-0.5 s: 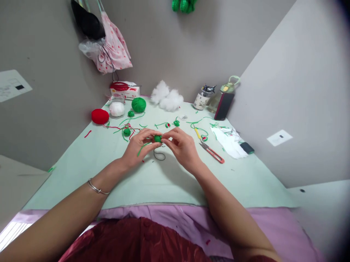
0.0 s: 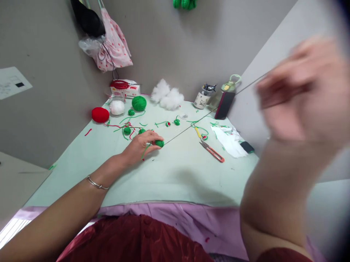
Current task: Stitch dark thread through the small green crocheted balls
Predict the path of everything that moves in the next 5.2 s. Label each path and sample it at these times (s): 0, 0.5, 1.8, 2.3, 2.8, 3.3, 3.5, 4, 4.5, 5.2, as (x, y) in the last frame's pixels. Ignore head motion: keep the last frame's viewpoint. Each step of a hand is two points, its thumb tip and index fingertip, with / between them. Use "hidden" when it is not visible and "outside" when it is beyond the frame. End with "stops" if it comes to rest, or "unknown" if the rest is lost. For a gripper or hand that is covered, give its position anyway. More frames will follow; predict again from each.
small green crocheted ball: (160, 143) (160, 134) (157, 132) (157, 133) (158, 134) (159, 136) (158, 137) (161, 140) (161, 136) (160, 136)
sewing needle: (200, 117) (332, 48) (166, 141) (166, 142) (163, 139) (163, 140) hidden hidden hidden (167, 135)
dark thread: (178, 150) (211, 145) (159, 150) (159, 151) (159, 150) (160, 153) (159, 153) (174, 134) (193, 137) (163, 153)
left hand: (162, 148)/(164, 143) (159, 136)/(162, 129) (159, 138)/(155, 128) (159, 139)/(156, 130) (159, 139)/(156, 130) (161, 141)/(159, 134) (161, 142)/(162, 134) (163, 146)/(166, 136) (161, 142)/(162, 132) (160, 142)/(163, 133)

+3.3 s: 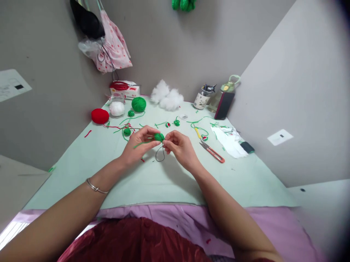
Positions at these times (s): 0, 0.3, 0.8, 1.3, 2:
dark thread: (160, 154) (159, 154) (175, 135) (194, 138) (163, 154)
right hand: (163, 141)/(166, 143) (165, 139)/(164, 143) (200, 100)/(196, 113) (266, 78)/(240, 90) (173, 137)/(169, 141)

